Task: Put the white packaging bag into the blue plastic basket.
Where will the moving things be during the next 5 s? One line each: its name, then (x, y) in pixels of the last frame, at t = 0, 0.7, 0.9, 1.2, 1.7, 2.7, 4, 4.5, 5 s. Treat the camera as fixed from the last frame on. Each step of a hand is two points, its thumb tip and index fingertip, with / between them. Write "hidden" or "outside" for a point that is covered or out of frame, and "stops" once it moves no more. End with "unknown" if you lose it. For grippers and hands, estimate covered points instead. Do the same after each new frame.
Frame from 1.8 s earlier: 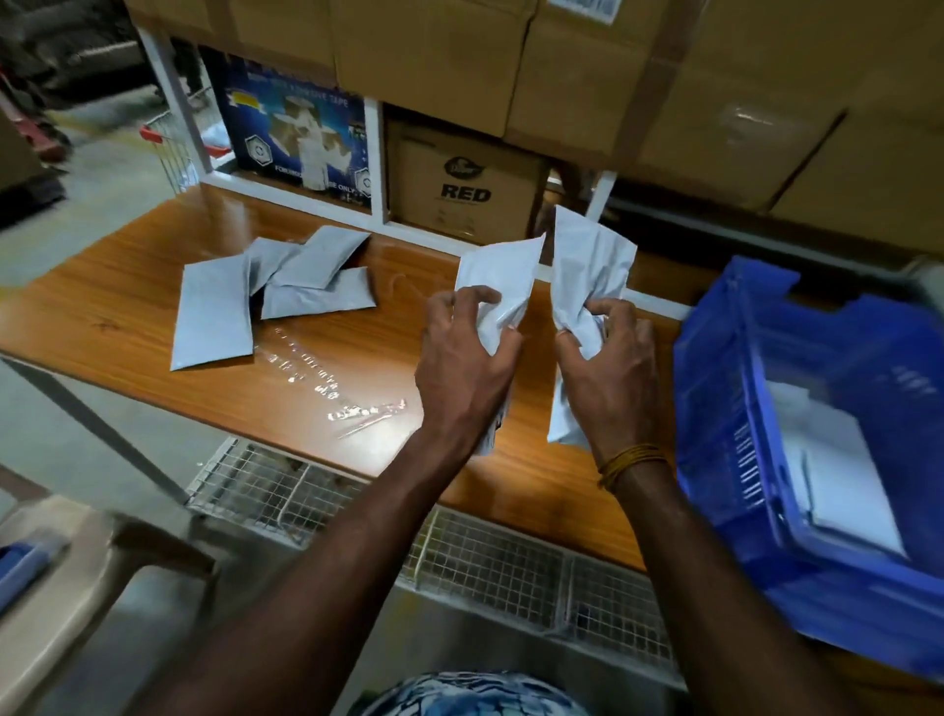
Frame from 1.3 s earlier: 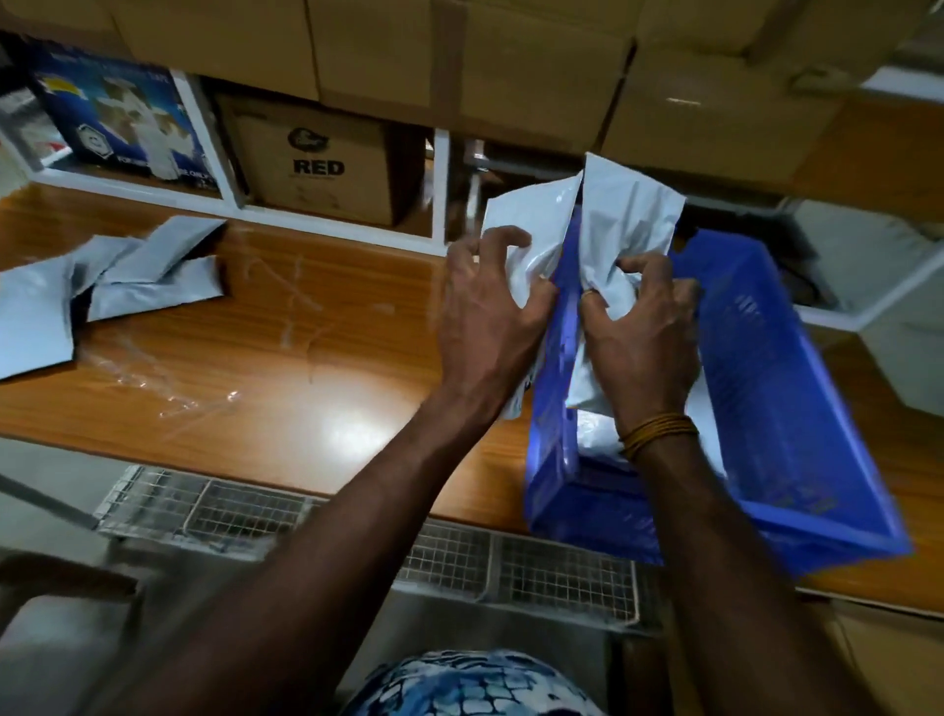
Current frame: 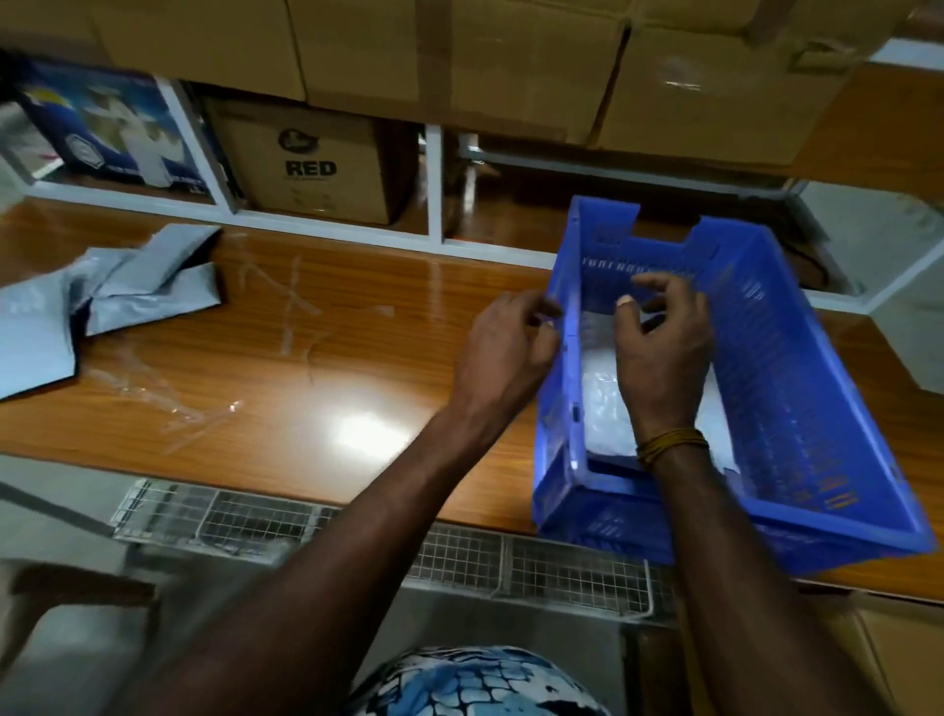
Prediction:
white packaging bag: (155, 260) (155, 260) (155, 260) (155, 260) (155, 260) (147, 253) (92, 254) (84, 303) (229, 269)
white packaging bag: (155, 301) (155, 301) (155, 301) (155, 301) (155, 301) (164, 310) (185, 294) (201, 316) (320, 278)
left hand: (550, 324)/(560, 314) (100, 360)/(116, 344) (56, 361)/(66, 344) (40, 347)/(53, 327) (133, 266)/(129, 257) (172, 272)/(142, 271) (130, 285)/(117, 261) (136, 335)/(119, 310) (281, 304)/(260, 264)
right hand: (628, 299)/(638, 286) (153, 336)/(158, 310) (110, 334)/(115, 306) (108, 322)/(112, 297) (176, 295)/(183, 273) (165, 327)/(176, 292) (191, 299)/(210, 277) (215, 322)/(240, 299) (340, 288)/(377, 263)

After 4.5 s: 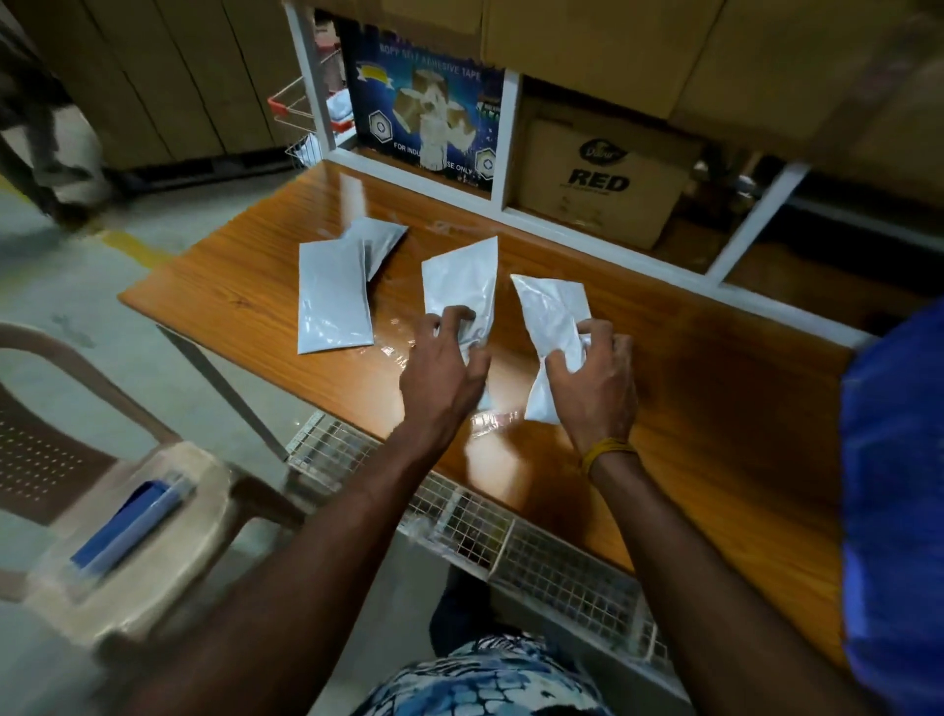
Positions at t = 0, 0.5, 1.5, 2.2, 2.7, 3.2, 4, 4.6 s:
white packaging bag: (462, 307) (711, 338) outside outside hidden hidden hidden hidden
white packaging bag: (556, 343) (833, 378) outside outside hidden hidden hidden hidden
large white packaging bag: (333, 295) (333, 295) (333, 295) (333, 295) (333, 295) (333, 295) (326, 283) (304, 293)
small white packaging bag: (375, 244) (375, 244) (375, 244) (375, 244) (375, 244) (375, 244) (367, 238) (358, 254)
left hand: (482, 344)/(469, 314) (715, 375)/(698, 325) outside (922, 447)/(930, 431) (491, 422)/(498, 403) (361, 380)/(355, 361) (372, 300)/(338, 264) (342, 285)/(305, 277)
right hand: (554, 348)/(582, 329) (818, 383)/(870, 363) outside outside (571, 405)/(574, 380) (416, 349)/(417, 327) (365, 241)/(365, 237) (368, 250)/(361, 240)

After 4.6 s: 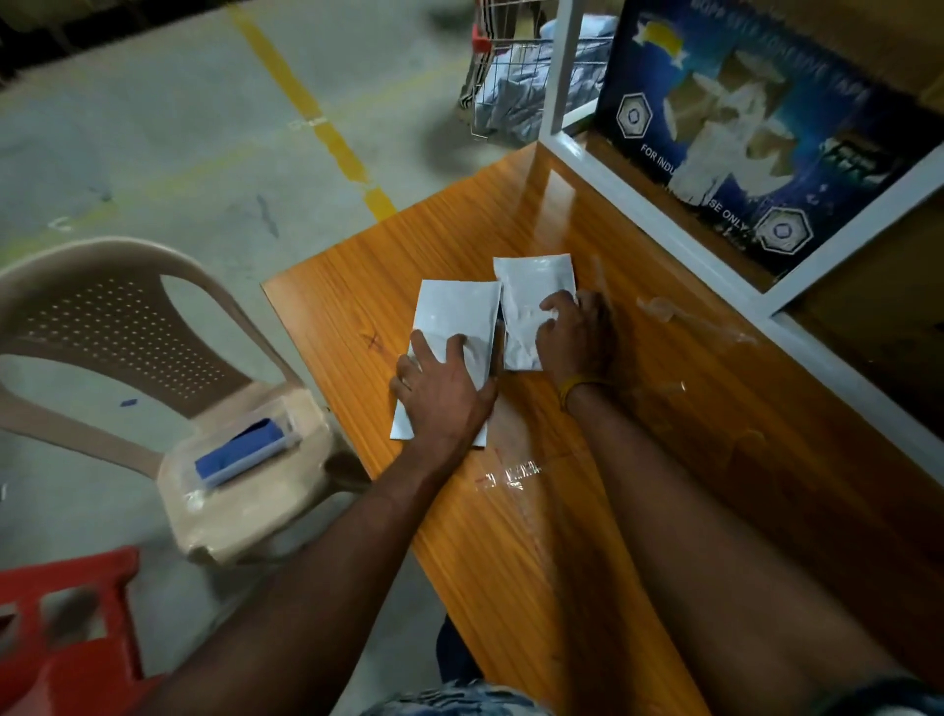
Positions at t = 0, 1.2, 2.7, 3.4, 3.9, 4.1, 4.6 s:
large white packaging bag: (448, 359) (449, 439) hidden hidden hidden hidden hidden
small white packaging bag: (534, 310) (622, 416) hidden hidden hidden hidden hidden
left hand: (496, 372)/(456, 339) (458, 490)/(452, 426) unknown
right hand: (549, 325)/(545, 305) (588, 479)/(620, 450) unknown

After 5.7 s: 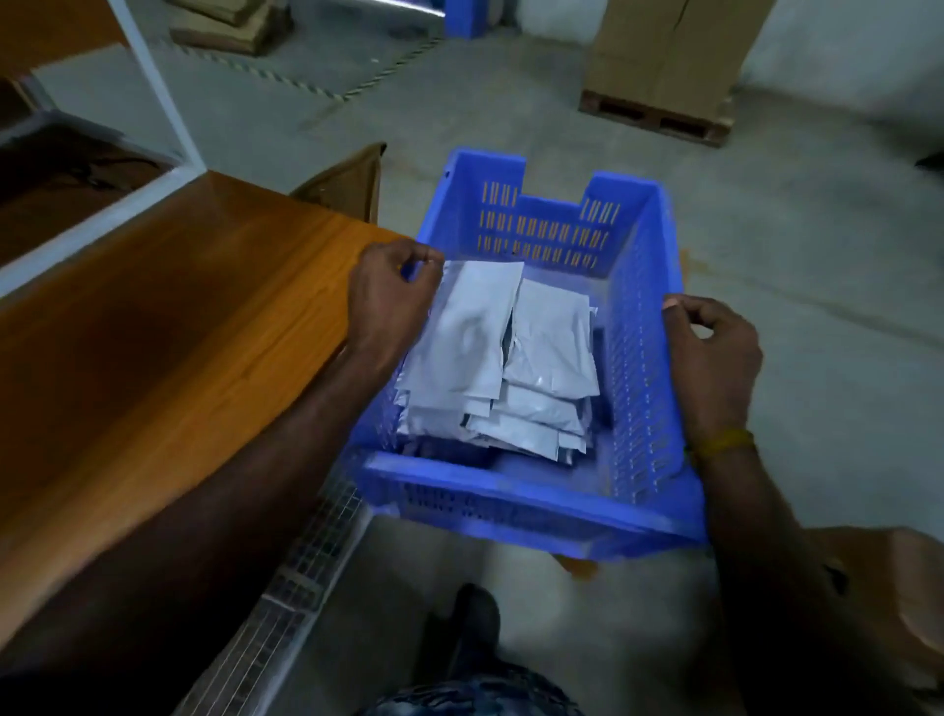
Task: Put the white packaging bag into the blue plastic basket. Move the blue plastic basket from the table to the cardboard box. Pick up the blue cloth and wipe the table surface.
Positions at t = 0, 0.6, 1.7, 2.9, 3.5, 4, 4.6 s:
blue plastic basket: (534, 362) (580, 293) (478, 386) stops
left hand: (429, 262)/(440, 266) (521, 215)/(519, 221) (193, 485)/(188, 466) unknown
right hand: (674, 305)/(664, 303) (684, 250)/(675, 253) (309, 424)/(291, 395) unknown

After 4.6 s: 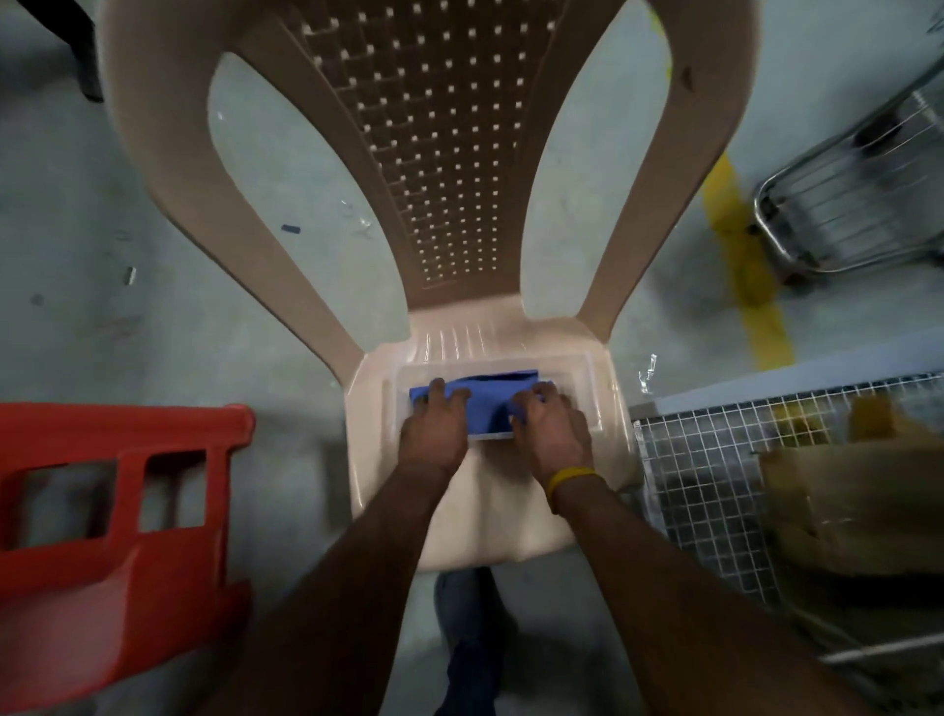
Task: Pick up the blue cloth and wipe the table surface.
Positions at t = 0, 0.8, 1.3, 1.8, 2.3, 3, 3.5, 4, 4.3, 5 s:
blue cloth: (479, 402) (521, 429) outside hidden hidden hidden hidden hidden hidden hidden
left hand: (449, 419)/(461, 389) (440, 456)/(468, 430) outside unknown
right hand: (517, 417)/(518, 401) (585, 465)/(567, 412) outside unknown

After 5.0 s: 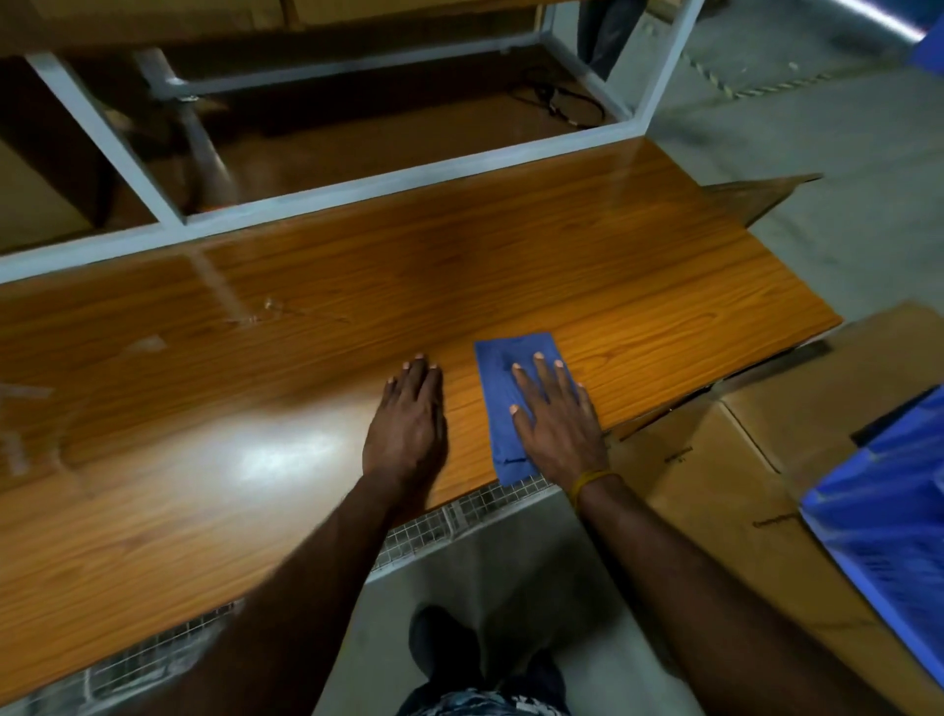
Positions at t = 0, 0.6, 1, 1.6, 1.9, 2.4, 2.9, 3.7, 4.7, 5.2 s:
blue cloth: (519, 402) (565, 366) (597, 359) (589, 367) (594, 334) (616, 337) (757, 311) (706, 251) (609, 180) (599, 253)
left hand: (437, 400)/(433, 367) (442, 403)/(438, 365) (465, 386)/(462, 363) (511, 355)/(504, 332) (517, 345)/(512, 328) (540, 334)/(533, 318) (587, 317)/(578, 299) (621, 259)/(609, 247) (616, 230)/(607, 222) (570, 293)/(565, 273)
right hand: (518, 407)/(524, 365) (548, 372)/(568, 336) (584, 365)/(604, 332) (573, 372)/(578, 338) (578, 336)/(592, 304) (600, 343)/(609, 308) (744, 315)/(769, 300) (691, 244)/(717, 228) (609, 186)/(601, 161) (602, 259)/(579, 236)

